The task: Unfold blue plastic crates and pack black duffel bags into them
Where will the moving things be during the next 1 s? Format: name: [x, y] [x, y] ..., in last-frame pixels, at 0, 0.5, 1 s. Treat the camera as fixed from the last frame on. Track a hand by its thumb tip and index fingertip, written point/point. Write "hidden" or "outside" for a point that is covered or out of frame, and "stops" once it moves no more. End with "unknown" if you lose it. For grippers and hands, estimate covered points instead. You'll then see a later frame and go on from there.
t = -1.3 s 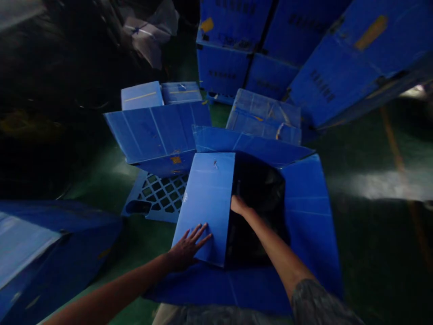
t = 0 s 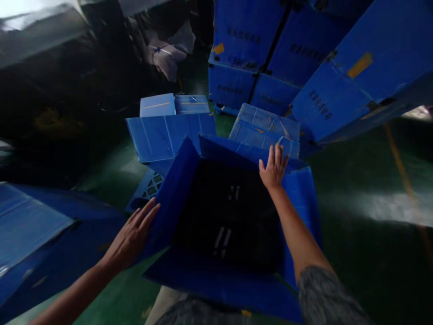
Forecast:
open blue plastic crate: [227, 224] [233, 226] [240, 236]
left hand: [150, 225]/[160, 207] [146, 213]/[142, 207] [173, 221]/[171, 210]
right hand: [262, 160]/[272, 148] [237, 200]/[238, 190] [240, 316]/[232, 276]

